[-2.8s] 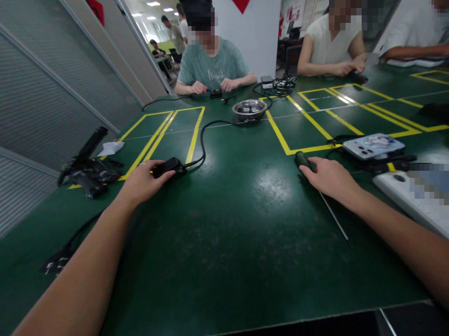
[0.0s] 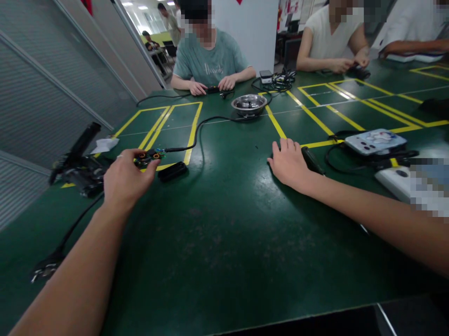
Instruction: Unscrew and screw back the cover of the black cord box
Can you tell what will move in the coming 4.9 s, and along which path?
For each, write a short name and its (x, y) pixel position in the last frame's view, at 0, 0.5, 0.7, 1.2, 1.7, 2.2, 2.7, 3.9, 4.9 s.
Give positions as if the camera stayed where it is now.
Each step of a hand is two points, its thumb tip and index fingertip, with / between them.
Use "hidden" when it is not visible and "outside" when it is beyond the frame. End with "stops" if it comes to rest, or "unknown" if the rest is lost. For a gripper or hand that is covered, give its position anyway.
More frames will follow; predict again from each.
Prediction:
black cord box cover: (297, 160) (285, 158) stops
black cord box base shell: (173, 173) (170, 173) (172, 171) (231, 198) (244, 211) stops
power cord with circuit board: (149, 157) (146, 156) (146, 156) (168, 157) (191, 163) (240, 199) (245, 203) stops
left hand: (160, 162)/(143, 154) (157, 161)/(139, 153) (158, 160)/(140, 153) (176, 162)/(165, 152) (196, 172)/(186, 158) (237, 214)/(236, 197) (244, 223)/(248, 200) (242, 221)/(252, 204) (228, 212)/(223, 214)
right hand: (268, 158)/(273, 146) (175, 187)/(173, 178) (172, 185)/(168, 178) (239, 212)/(228, 207) (259, 219)/(242, 211) (271, 201)/(257, 190) (274, 200)/(260, 194) (269, 209)/(263, 206) (280, 177)/(278, 170)

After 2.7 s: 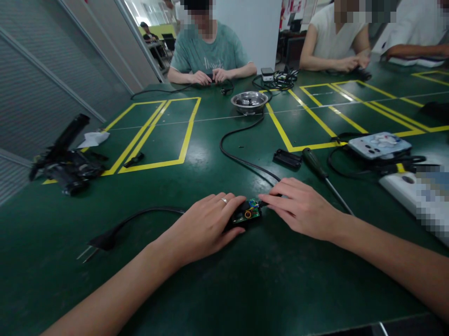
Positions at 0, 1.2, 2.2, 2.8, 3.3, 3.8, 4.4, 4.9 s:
black cord box cover: (288, 160) (288, 160) (288, 160) (288, 164) (286, 159) (278, 186) (274, 191) (273, 188)
black cord box base shell: (245, 218) (245, 218) (245, 218) (245, 218) (245, 218) (245, 218) (245, 218) (250, 209)
power cord with circuit board: (244, 212) (245, 215) (245, 213) (245, 213) (245, 213) (246, 213) (247, 209) (249, 204)
left hand: (242, 229)/(247, 204) (240, 226)/(251, 208) (224, 216)/(219, 218) (224, 217)/(219, 218) (224, 215)/(219, 217) (225, 215)/(227, 215) (228, 211)/(230, 213) (231, 207)/(235, 206)
right hand: (275, 205)/(259, 198) (270, 214)/(263, 211) (282, 180)/(279, 172) (290, 171)/(290, 161) (301, 156)/(300, 151) (284, 190)/(281, 158) (279, 203)/(271, 174) (278, 198)/(270, 172)

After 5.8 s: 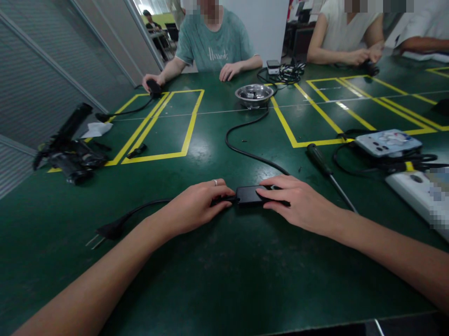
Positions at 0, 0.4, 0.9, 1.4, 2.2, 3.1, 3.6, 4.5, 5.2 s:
green-handled screwdriver: (332, 177) (332, 177) (340, 187) (326, 167) (289, 145) (327, 149) (330, 152) stops
power cord with circuit board: (234, 199) (252, 194) stops
left hand: (229, 202)/(236, 198) (220, 200)/(225, 191) (249, 215)/(260, 188) (242, 207)/(258, 189) (242, 207)/(258, 191) (242, 208)/(256, 190) (244, 208)/(256, 192) (249, 208)/(262, 188) (244, 206)/(245, 188)
right hand: (266, 206)/(255, 194) (289, 173)/(283, 154) (313, 162)/(322, 160) (339, 118)/(331, 132) (299, 152)/(301, 136) (373, 121)/(355, 132) (380, 119)/(358, 133) (380, 122)/(355, 132) (380, 117)/(358, 131)

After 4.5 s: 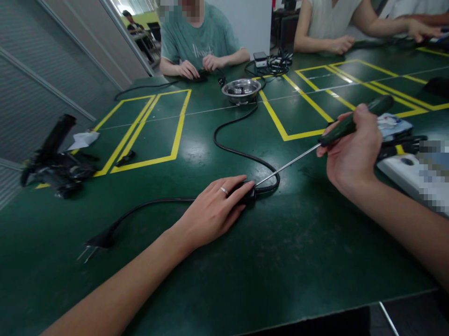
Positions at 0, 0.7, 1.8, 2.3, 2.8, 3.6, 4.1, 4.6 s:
green-handled screwdriver: (320, 145) (319, 142) (327, 139) (326, 137) (328, 139) (324, 138) (333, 146) (363, 133)
left hand: (241, 206)/(253, 184) (235, 205)/(236, 186) (234, 200)/(231, 184) stops
right hand: (365, 106)/(342, 119) (364, 101)/(344, 117) (358, 101)/(354, 114) (377, 108)/(353, 92) (376, 92)/(353, 105) (356, 106)/(349, 109) (367, 100)/(356, 113) (423, 90)/(422, 87)

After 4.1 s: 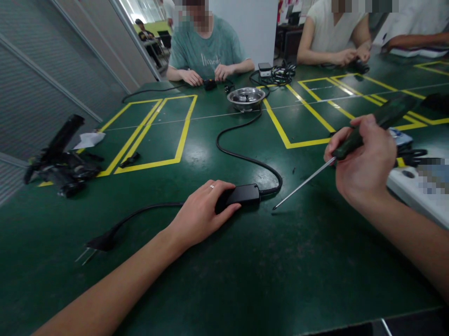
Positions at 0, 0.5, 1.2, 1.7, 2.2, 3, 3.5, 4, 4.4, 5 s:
green-handled screwdriver: (337, 157) (366, 146) (365, 140) (297, 165) (297, 164) (300, 165) (301, 164) (301, 165) (300, 161) (301, 165)
right hand: (370, 116)/(359, 126) (423, 110)/(421, 107) (446, 87)/(414, 103) (326, 138)/(313, 148) (329, 137)/(315, 147) (327, 146)/(320, 144) (327, 156)/(325, 133) (322, 148)/(318, 140) (311, 158)/(311, 146) (316, 156)/(316, 131)

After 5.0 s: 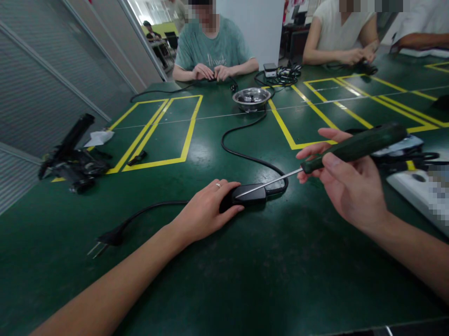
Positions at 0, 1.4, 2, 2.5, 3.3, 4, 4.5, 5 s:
green-handled screwdriver: (309, 166) (304, 163) (311, 157) (325, 175) (323, 182) stops
black cord box cover: (248, 192) (248, 192) (248, 192) (248, 193) (233, 186) (149, 171) (158, 165) (213, 182)
black cord box base shell: (250, 202) (250, 202) (250, 202) (249, 203) (234, 196) (152, 178) (146, 181) (129, 188)
power cord with circuit board: (248, 195) (248, 195) (248, 195) (248, 196) (233, 190) (163, 169) (176, 163) (129, 182)
left hand: (241, 207)/(242, 186) (242, 208)/(242, 186) (241, 207)/(242, 186) (243, 209)/(243, 184) (230, 199)/(237, 178) (154, 179)/(151, 170) (169, 175)/(160, 160) (219, 196)/(214, 165)
right hand: (324, 157)/(324, 132) (314, 149)/(309, 160) (333, 130)/(322, 146) (306, 150)/(314, 162) (301, 164)/(305, 150) (304, 163)/(309, 149) unknown

